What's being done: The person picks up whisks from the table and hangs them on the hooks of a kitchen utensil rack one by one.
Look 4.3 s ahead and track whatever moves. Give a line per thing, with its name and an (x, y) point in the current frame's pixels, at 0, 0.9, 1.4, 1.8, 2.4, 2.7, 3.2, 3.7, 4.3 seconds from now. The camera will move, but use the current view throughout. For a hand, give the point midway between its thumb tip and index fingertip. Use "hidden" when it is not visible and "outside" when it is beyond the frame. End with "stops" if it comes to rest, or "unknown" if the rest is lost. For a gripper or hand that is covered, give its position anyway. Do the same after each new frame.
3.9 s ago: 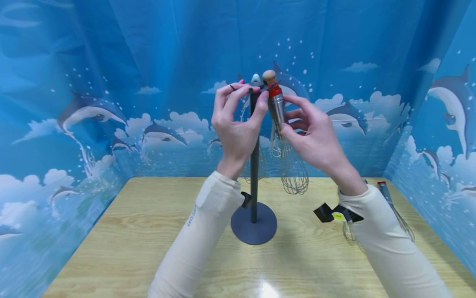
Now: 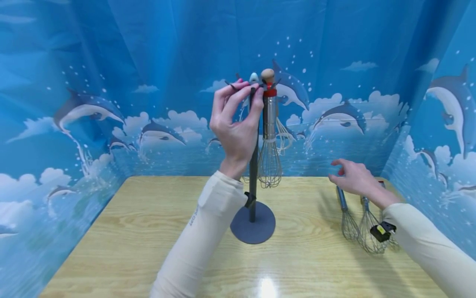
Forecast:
small steel whisk: (346, 213) (345, 212) (345, 213) (343, 210) (339, 195) (339, 189) (338, 182) (332, 170) (329, 159)
right hand: (330, 170) (336, 190) (338, 199) (336, 193) (334, 179) (334, 174) (336, 167) (334, 159) (332, 145)

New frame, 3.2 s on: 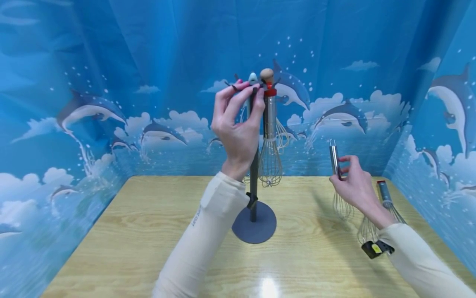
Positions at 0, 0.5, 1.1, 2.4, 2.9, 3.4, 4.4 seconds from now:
small steel whisk: (338, 181) (333, 170) (330, 158) (320, 144) (312, 140) (307, 137) (292, 134)
left hand: (258, 88) (258, 88) (260, 88) (264, 89) (262, 90) (243, 87) (254, 88)
right hand: (337, 167) (335, 158) (333, 144) (321, 130) (312, 126) (307, 124) (292, 119)

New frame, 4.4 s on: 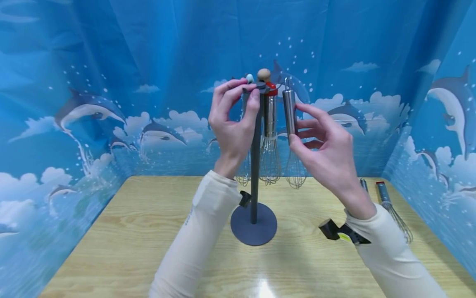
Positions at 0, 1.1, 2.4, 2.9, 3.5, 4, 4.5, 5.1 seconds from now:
small steel whisk: (292, 135) (273, 140) (273, 134) stops
left hand: (255, 88) (256, 90) (262, 92) (265, 92) (263, 92) (246, 91) (243, 91) (250, 91)
right hand: (292, 120) (275, 129) (310, 139) (339, 145) (349, 157) (354, 171) (358, 188) unknown

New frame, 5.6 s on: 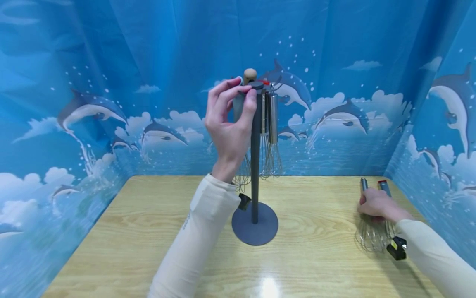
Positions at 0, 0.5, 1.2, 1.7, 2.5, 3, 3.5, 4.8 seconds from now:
large steel whisk: hidden (367, 209) (364, 191) (359, 186) (349, 175) (340, 167) (331, 157) (304, 147)

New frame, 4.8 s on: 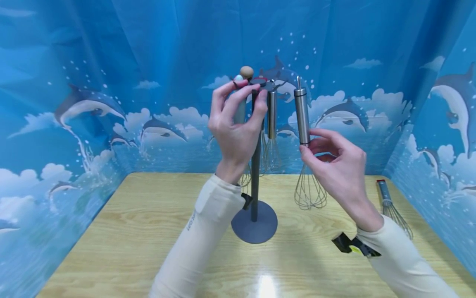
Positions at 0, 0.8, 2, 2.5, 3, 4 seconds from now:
large steel whisk: (305, 146) (296, 146) (275, 145) stops
right hand: (305, 140) (294, 139) (274, 142) (284, 143) (320, 138) (363, 145)

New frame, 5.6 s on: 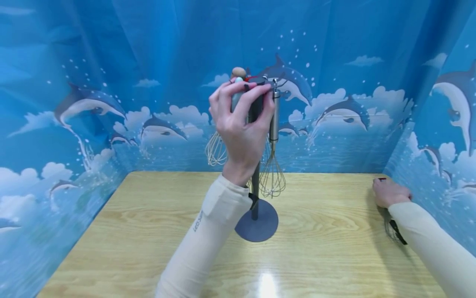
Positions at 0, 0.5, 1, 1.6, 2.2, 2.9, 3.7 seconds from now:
steel whisk with red cap: hidden hidden (385, 186) (376, 176) (352, 158) (329, 143) (314, 137)

